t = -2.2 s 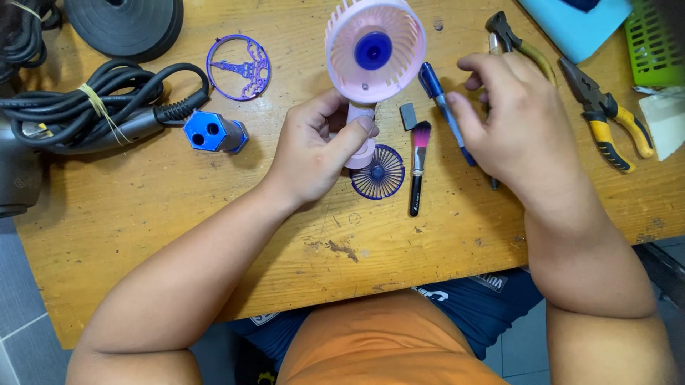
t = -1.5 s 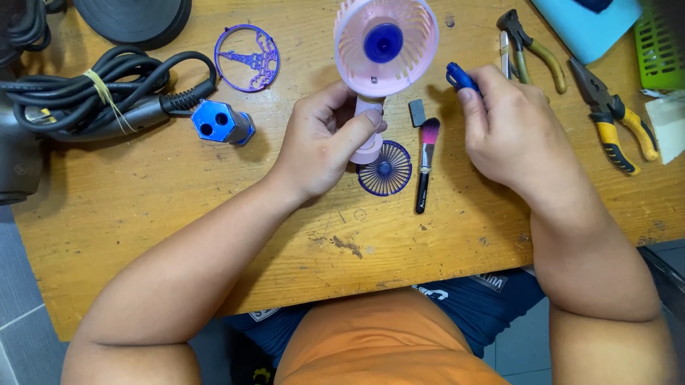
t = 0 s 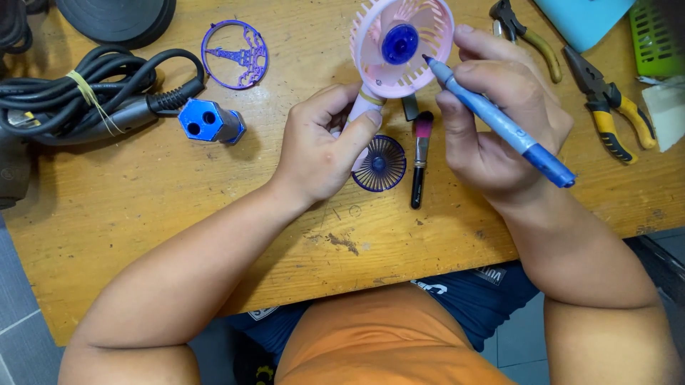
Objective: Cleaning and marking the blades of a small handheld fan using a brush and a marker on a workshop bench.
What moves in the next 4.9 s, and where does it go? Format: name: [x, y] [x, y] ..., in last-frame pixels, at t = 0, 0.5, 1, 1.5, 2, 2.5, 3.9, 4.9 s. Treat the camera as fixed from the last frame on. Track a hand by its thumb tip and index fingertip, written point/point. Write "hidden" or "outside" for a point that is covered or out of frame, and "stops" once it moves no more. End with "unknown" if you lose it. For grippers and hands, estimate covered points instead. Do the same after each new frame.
blue marker pen: [499, 121] [483, 122] stops
left hand: [376, 114]/[380, 103] [375, 116]/[374, 123] [376, 118]/[381, 108] [376, 119]/[382, 111] [376, 119]/[383, 105] [373, 116]/[372, 127] [375, 118]/[374, 126] [375, 119]/[383, 109]
right hand: [444, 96]/[462, 74] [429, 96]/[446, 75] [432, 94]/[445, 74] stops

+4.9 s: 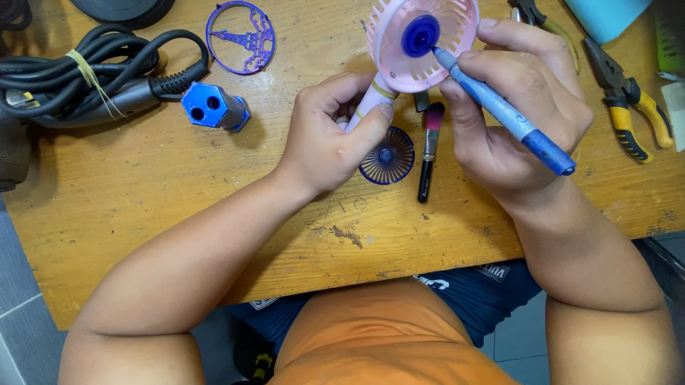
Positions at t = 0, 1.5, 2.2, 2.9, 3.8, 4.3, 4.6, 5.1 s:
left hand: [386, 108]/[395, 98] [386, 108]/[394, 103] [385, 107]/[388, 113] [385, 106]/[388, 114] [387, 108]/[394, 105] [386, 106]/[392, 110] [387, 107]/[396, 103] [387, 108]/[396, 100]
right hand: [445, 82]/[459, 59] [446, 82]/[461, 61] [444, 87]/[460, 72] stops

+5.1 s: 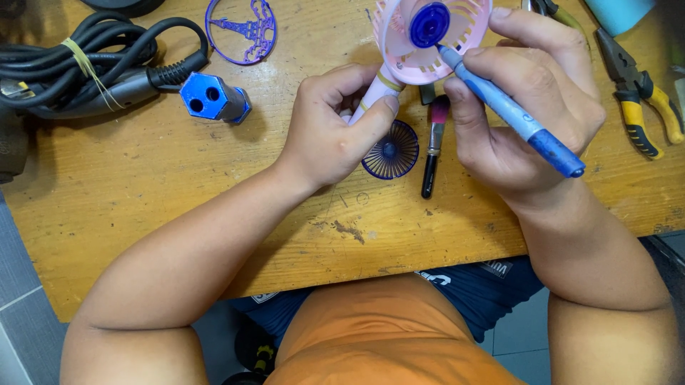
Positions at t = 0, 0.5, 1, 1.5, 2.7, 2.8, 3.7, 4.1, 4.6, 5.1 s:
left hand: [391, 99]/[401, 91] [392, 99]/[396, 105] [392, 100]/[401, 95] [392, 98]/[381, 116] [392, 101]/[394, 106] [391, 99]/[394, 105] [393, 100]/[399, 100] [389, 100]/[394, 105] [391, 101]/[394, 104] [391, 100]/[389, 112]

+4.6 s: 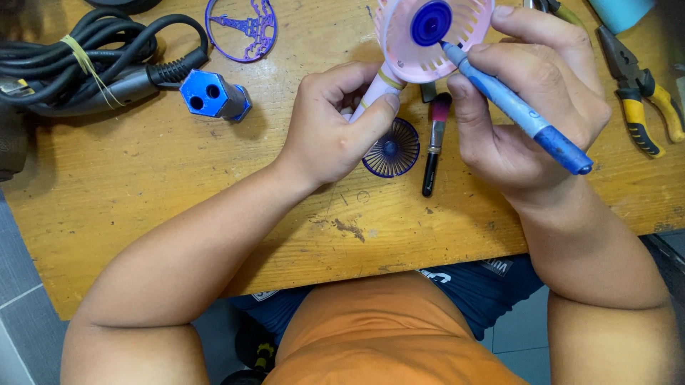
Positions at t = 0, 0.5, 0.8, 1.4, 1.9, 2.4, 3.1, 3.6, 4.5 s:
pink handheld fan: [421, 51] [422, 52] [422, 52] [422, 53] [422, 53] [421, 52] [422, 52] [423, 52] [395, 32]
blue marker pen: [515, 107] [518, 108] [518, 108] [519, 108] [519, 109] [518, 108] [520, 107] [553, 104] [488, 64]
left hand: [392, 98]/[395, 102] [392, 97]/[390, 109] [393, 97]/[396, 105] [393, 97]/[394, 106] [392, 97]/[392, 109] [391, 97]/[394, 106] [391, 99]/[398, 100] [393, 98]/[401, 97] [386, 78]/[378, 38]
right hand: [456, 76]/[469, 56] [457, 76]/[470, 55] [458, 74]/[471, 56] [457, 74]/[469, 51] [458, 76]/[470, 55] [458, 74]/[471, 56] [457, 73]/[468, 49] [483, 73]/[503, 49] [471, 62]/[469, 41]

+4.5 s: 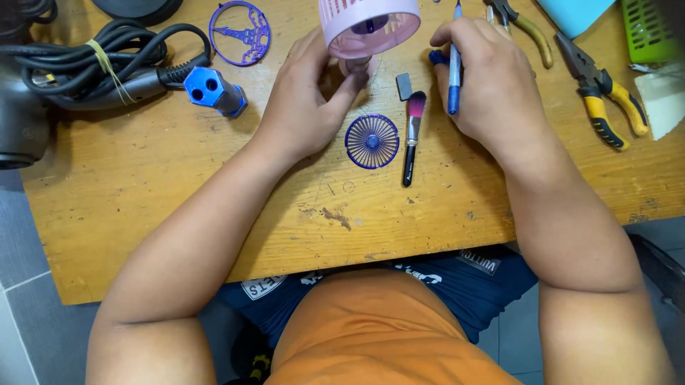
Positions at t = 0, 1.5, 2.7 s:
blue marker pen: [455, 62] [429, 152] [440, 84]
blue marker cap: [438, 58] [354, 133] [440, 67]
left hand: [364, 73]/[356, 39] [338, 138]/[346, 121] [371, 173]/[368, 103]
right hand: [441, 61]/[438, 43] [396, 144]/[385, 130] [404, 153]/[404, 104]

